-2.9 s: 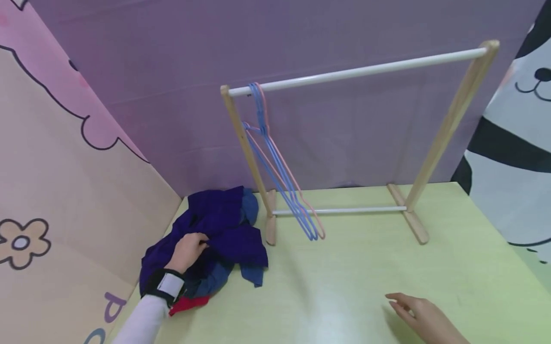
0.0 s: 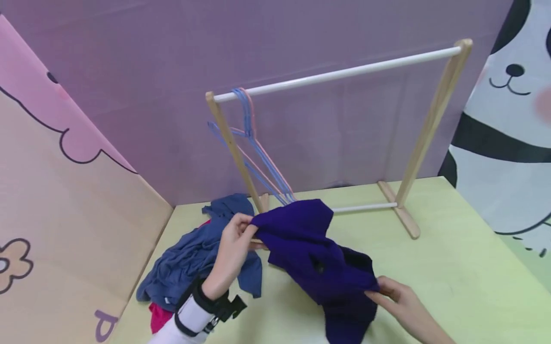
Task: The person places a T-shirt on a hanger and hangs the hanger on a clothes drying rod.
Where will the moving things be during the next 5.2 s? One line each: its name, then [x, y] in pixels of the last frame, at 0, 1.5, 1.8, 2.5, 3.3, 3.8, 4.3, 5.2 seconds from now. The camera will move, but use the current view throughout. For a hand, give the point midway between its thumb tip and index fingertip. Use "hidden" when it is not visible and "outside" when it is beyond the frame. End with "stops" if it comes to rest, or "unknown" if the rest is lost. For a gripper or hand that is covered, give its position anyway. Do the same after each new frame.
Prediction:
dark purple T-shirt: [317, 260] [335, 287] [330, 286] [341, 288] [333, 285] [331, 279] [330, 279] [331, 284]
pink hanger: [269, 164] [269, 164] [269, 164] [269, 164] [269, 164] [269, 164] [269, 164] [276, 144]
left hand: [260, 224] [292, 282] unknown
right hand: [367, 290] [386, 285] [396, 280] [388, 280] [386, 264] [362, 242] [311, 194] [303, 158]

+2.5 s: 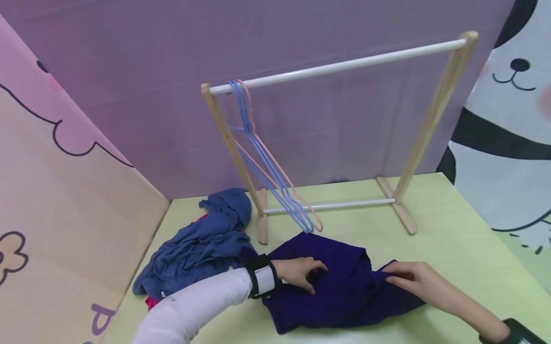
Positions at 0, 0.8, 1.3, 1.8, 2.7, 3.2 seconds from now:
dark purple T-shirt: [337, 285] [330, 282] stops
pink hanger: [272, 163] [272, 163] [272, 163] [272, 163] [273, 139] [307, 148]
left hand: [322, 281] [295, 265] [281, 246] [280, 244] [279, 252] [277, 250]
right hand: [385, 277] [384, 261] [360, 239] [309, 190] [301, 154] [350, 160]

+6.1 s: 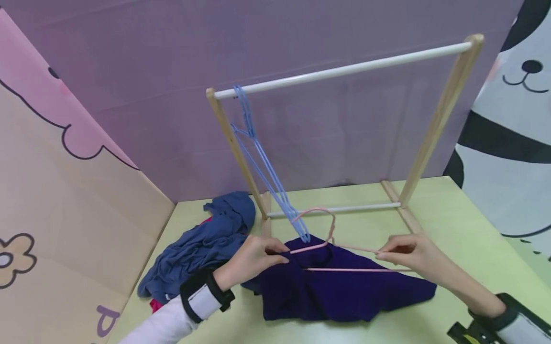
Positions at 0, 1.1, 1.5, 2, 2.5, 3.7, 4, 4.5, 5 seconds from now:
dark purple T-shirt: [331, 289] [320, 290] [317, 285] [317, 283] [322, 280] [321, 274] [312, 276] [316, 282] [322, 287]
pink hanger: [333, 255] [308, 262] [300, 260] [293, 260] [283, 245] [284, 247] [286, 250] [297, 259] [314, 263]
left hand: [289, 256] [297, 254] [287, 248] [282, 247] [271, 235] [275, 241] [279, 243] [291, 252] [299, 257]
right hand: [382, 257] [349, 271] [363, 259] [337, 259] [352, 266] [377, 259] [367, 252] [365, 269] [371, 272]

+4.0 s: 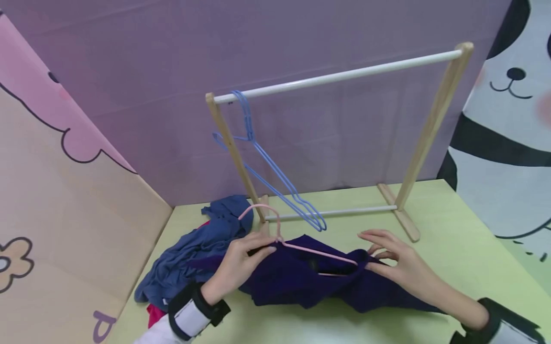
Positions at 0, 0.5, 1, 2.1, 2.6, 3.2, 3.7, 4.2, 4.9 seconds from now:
dark purple T-shirt: [310, 277] [314, 283] [320, 288] [361, 293] [385, 260] [413, 201] [409, 192] [402, 196] [400, 195]
pink hanger: [284, 251] [295, 260] [312, 264] [365, 255] [396, 215] [423, 120] [413, 117] [404, 126] [404, 125]
left hand: [277, 244] [289, 254] [297, 258] [305, 255] [288, 265] [277, 282] [271, 287] [267, 287] [245, 264]
right hand: [364, 253] [362, 269] [368, 272] [438, 274] [462, 242] [484, 158] [467, 146] [455, 156] [459, 144]

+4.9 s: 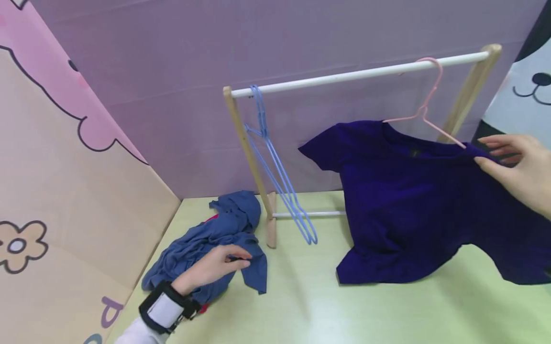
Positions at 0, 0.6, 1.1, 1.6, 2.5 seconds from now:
slate blue T-shirt: [211, 241] [211, 241] [219, 246] [220, 246] [233, 216]
left hand: [252, 260] [224, 240] [222, 253] [217, 244] [224, 162]
right hand: [479, 148] [432, 216] [417, 264] [418, 273] [425, 274]

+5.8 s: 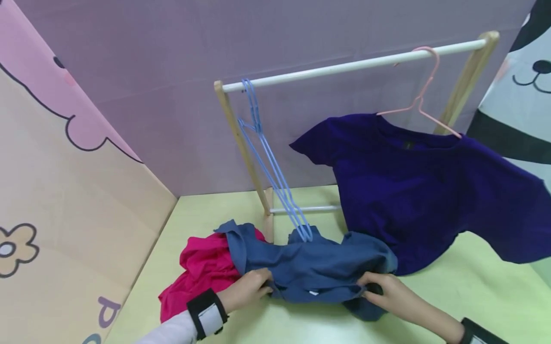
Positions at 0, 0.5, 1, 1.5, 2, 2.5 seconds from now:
slate blue T-shirt: [314, 268] [327, 267] [331, 273] [332, 282] stops
blue hanger: [272, 167] [272, 167] [272, 167] [272, 167] [284, 166] [288, 147]
left hand: [274, 288] [269, 250] [272, 243] [278, 245] [281, 253] [279, 249]
right hand: [359, 290] [381, 254] [354, 247] [297, 186] [294, 174] [316, 154]

